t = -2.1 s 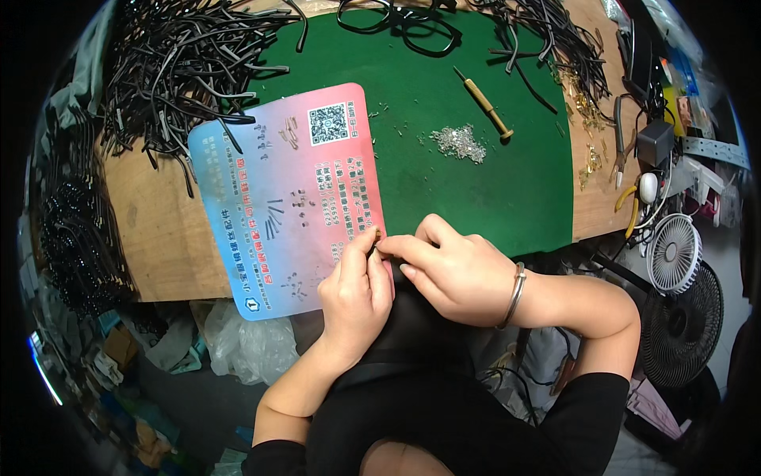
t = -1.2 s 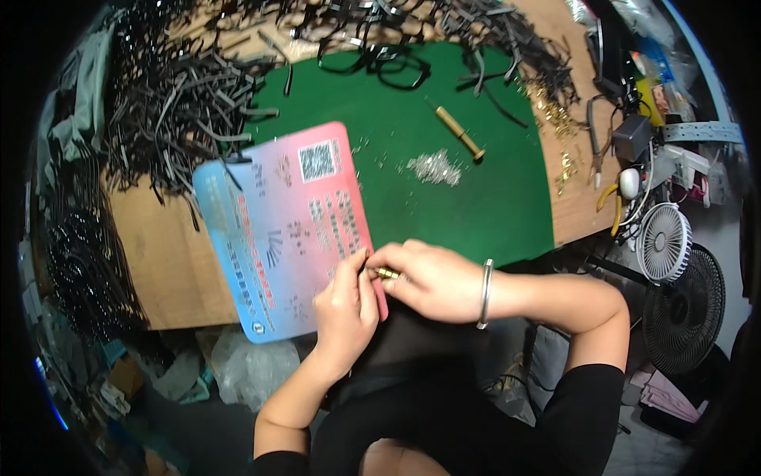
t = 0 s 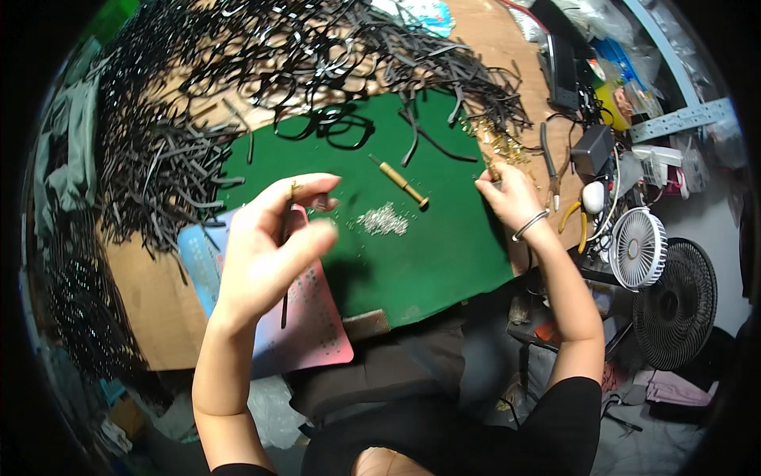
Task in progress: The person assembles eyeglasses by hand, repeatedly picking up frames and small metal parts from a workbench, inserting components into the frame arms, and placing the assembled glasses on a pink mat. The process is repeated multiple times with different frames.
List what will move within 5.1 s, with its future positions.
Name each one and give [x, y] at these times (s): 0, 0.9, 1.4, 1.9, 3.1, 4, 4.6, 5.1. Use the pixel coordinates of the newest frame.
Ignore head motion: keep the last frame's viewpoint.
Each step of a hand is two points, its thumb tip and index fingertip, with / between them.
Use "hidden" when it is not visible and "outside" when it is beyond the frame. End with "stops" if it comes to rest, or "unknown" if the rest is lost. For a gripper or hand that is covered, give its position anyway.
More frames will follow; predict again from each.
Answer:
green electric screwdriver with brass tip: [495, 175] [390, 305] [388, 302] [404, 268] [350, 311] [381, 324] [367, 276] [363, 175]
black temple arm with gold hinge: [287, 268] [325, 380] [329, 375] hidden hidden hidden hidden [284, 373]
black temple arm with gold hinge: [320, 203] [354, 336] [364, 332] [334, 306] [324, 309] [326, 305] [316, 309] [320, 358]
black eyeglass front frame: [323, 126] [323, 126] [323, 126] [323, 126] [323, 126] [323, 126] [323, 126] [300, 129]
left hand: [330, 226]/[327, 187] [352, 338]/[371, 331] [360, 338]/[372, 323] [336, 309]/[338, 288] [328, 307]/[327, 288] [328, 307]/[327, 283] [304, 293]/[309, 276] [312, 324]/[310, 311]
right hand: [479, 181]/[489, 179] [375, 326]/[370, 317] [361, 326]/[360, 314] [393, 282]/[377, 256] [361, 320]/[337, 302] [343, 308]/[338, 303] [365, 293]/[366, 271] [319, 117]/[322, 119]

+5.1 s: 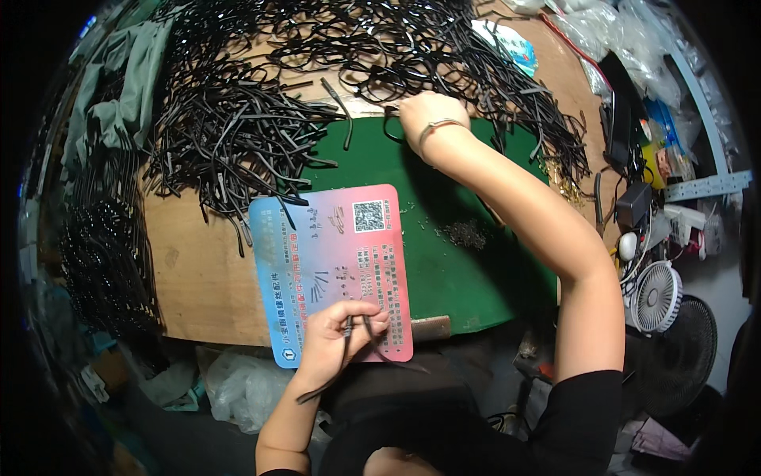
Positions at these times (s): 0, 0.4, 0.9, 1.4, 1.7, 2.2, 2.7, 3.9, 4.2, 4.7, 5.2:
green electric screwdriver with brass tip: [473, 185] [503, 78] [476, 217] [444, 318] [426, 291] [444, 275] [458, 274] hidden hidden hidden [461, 276]
black temple arm with gold hinge: [339, 363] [366, 332] [355, 334] [368, 337] [376, 339] [382, 344] [383, 346] [376, 345] [377, 347] [377, 309] [331, 377]
black temple arm with gold hinge: [380, 352] [333, 292] [298, 290] [327, 310] [341, 326] [358, 326] [354, 328] [342, 278] [339, 281] [346, 254] [331, 242]
black eyeglass front frame: [396, 125] [460, 101] [396, 337] [397, 334] [387, 338] [394, 336] [394, 338] [388, 339] [390, 340] [386, 300] [384, 291]
left hand: [380, 317]/[378, 304] [366, 283]/[367, 276] [356, 280]/[356, 278] [370, 288]/[369, 283] [371, 292]/[372, 283] [376, 289]/[382, 281] [383, 293]/[385, 283] [383, 285]/[384, 279] [379, 288]/[384, 279] [373, 250]/[373, 238] [387, 335]/[395, 321]
right hand: [418, 118]/[417, 121] [467, 94]/[474, 95] [423, 347]/[406, 334] [432, 326]/[421, 304] [410, 301]/[398, 278] [434, 302]/[440, 260] [449, 286]/[432, 259] [422, 307]/[406, 281] [420, 306]/[411, 282] [448, 296]/[436, 269] [451, 290]/[437, 266]

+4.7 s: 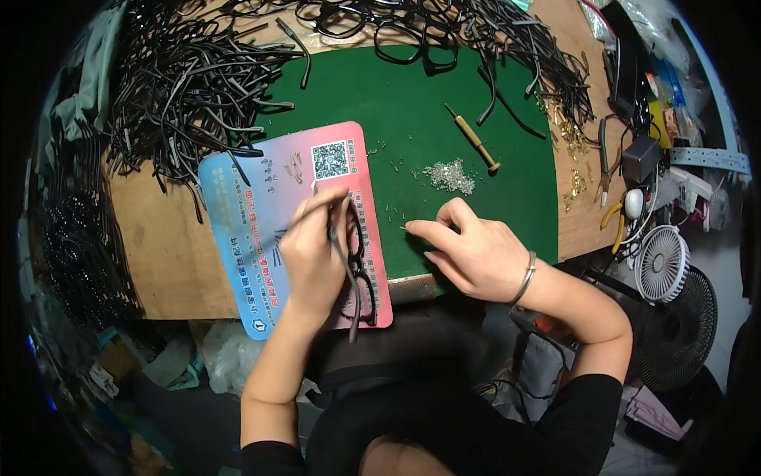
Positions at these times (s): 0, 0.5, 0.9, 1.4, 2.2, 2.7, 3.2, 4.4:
green electric screwdriver with brass tip: hidden [449, 232] [443, 234] [450, 252] [430, 278] [420, 284] hidden [442, 262]
black temple arm with gold hinge: [350, 274] [302, 355] [317, 357] [334, 360] [340, 354] [347, 358] [353, 344] hidden
black temple arm with gold hinge: [312, 212] [292, 200] [283, 181] [262, 165] [268, 166] [267, 174] [282, 168] hidden
black eyeglass front frame: [360, 262] [357, 252] [348, 243] [347, 236] [351, 233] [352, 234] [355, 231] [197, 300]
left hand: [342, 205]/[341, 190] [364, 303]/[370, 287] [380, 311]/[378, 301] [378, 306]/[375, 298] [380, 302]/[371, 294] [372, 298]/[371, 295] [377, 296]/[367, 297] [213, 120]/[205, 127]
right hand: [433, 256]/[417, 224] [437, 249]/[419, 220] [434, 249]/[408, 220] [433, 267]/[412, 243] [426, 299]/[395, 287] [421, 302]/[386, 291] [414, 295]/[386, 273] [438, 280]/[430, 247]

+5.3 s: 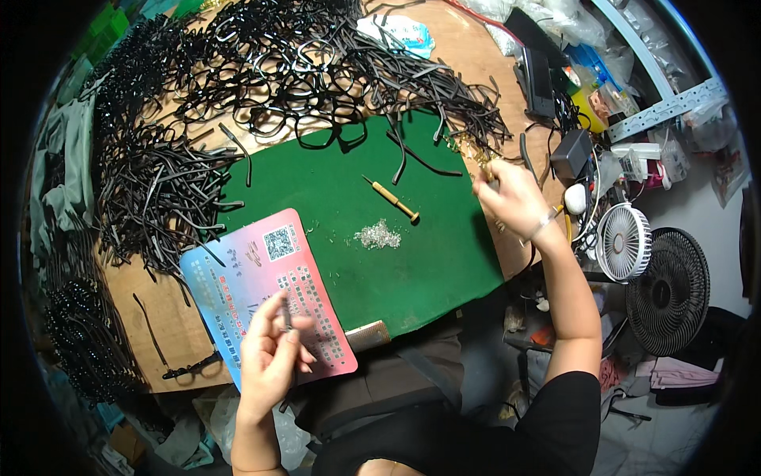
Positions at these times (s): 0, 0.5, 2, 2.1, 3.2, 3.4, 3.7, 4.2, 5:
green electric screwdriver with brass tip: [491, 178] [382, 311] [395, 293] [400, 285] [357, 316] [349, 322] [349, 323] [380, 330] [391, 295]
dark temple arm with gold hinge: [287, 319] [357, 345] [333, 345] [329, 340] [326, 321] [328, 319] [327, 318] [326, 317] hidden
left hand: [293, 331]/[282, 291] [356, 352]/[366, 332] [338, 350]/[346, 321] [332, 346]/[338, 318] [330, 323]/[329, 304] [331, 322]/[328, 304] [330, 320]/[328, 302] [327, 318]/[325, 297] [387, 173]/[374, 153]
right hand: [476, 184]/[482, 185] [366, 336]/[365, 323] [388, 317]/[381, 279] [396, 307]/[385, 274] [371, 322]/[350, 304] [362, 330]/[338, 314] [358, 330]/[343, 313] [345, 314]/[333, 315] [385, 307]/[376, 283]

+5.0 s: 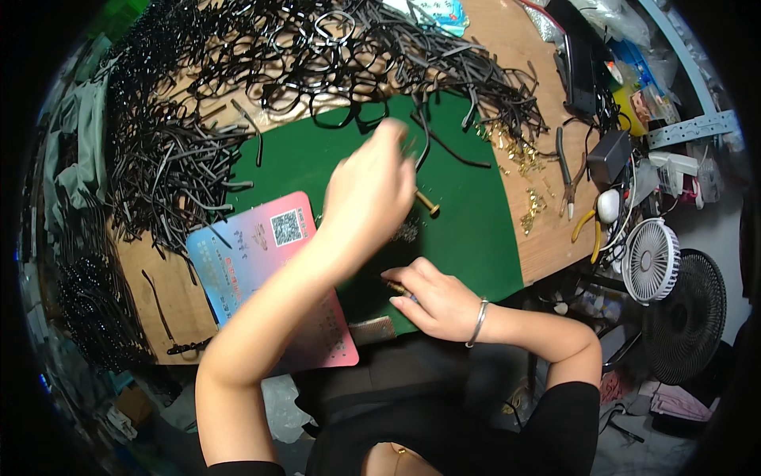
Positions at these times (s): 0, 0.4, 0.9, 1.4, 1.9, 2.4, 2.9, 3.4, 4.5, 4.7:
green electric screwdriver with brass tip: [402, 290] [416, 283] [411, 285] [405, 287] [392, 293] [394, 286] [416, 267] [420, 266] [371, 310] [382, 324]
dark temple arm with gold hinge: [426, 137] [386, 86] [380, 191] [374, 319] [364, 330] [335, 330] [327, 314] [328, 315] [335, 310] [334, 307]
left hand: [406, 158]/[392, 137] [373, 99]/[362, 93] [354, 300]/[362, 278] [365, 334]/[376, 313] [362, 334]/[374, 321] [333, 336]/[341, 308] [329, 313]/[332, 291] [328, 315]/[332, 293] [337, 310]/[334, 285] [335, 309]/[333, 283]
right hand: [394, 303]/[387, 276] [415, 292]/[408, 276] [506, 166]/[522, 169] [372, 310]/[379, 298] [367, 321]/[371, 308] [375, 320]/[379, 265] [412, 289]/[405, 255] [409, 280]/[392, 256] [365, 322]/[345, 300] [353, 310]/[343, 302]

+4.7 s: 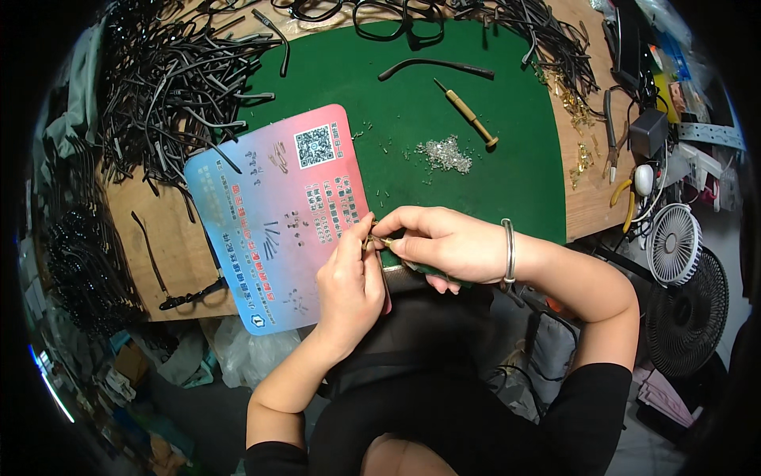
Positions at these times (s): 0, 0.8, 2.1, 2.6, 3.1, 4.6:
green electric screwdriver with brass tip: [426, 268] [423, 213] [422, 290] [426, 220] [438, 219] [396, 227]
black eyeglass front frame: [401, 21] [401, 21] [375, 286] [371, 293] [360, 296] [361, 301]
dark temple arm with gold hinge: hidden hidden [340, 296] [363, 302] [354, 312] [349, 313]
dark temple arm with gold hinge: [366, 245] [345, 297] [270, 251] [314, 277] [317, 291] [292, 238]
left hand: [366, 248]/[369, 216] [349, 236]/[359, 217] [334, 231]/[332, 224] [347, 235]/[345, 227] [344, 241]/[351, 230] [345, 233]/[348, 227]
right hand: [394, 249]/[377, 240] [418, 229]/[419, 204] [407, 301]/[401, 276] [424, 242]/[417, 198] [430, 231]/[404, 200] [398, 250]/[364, 225]

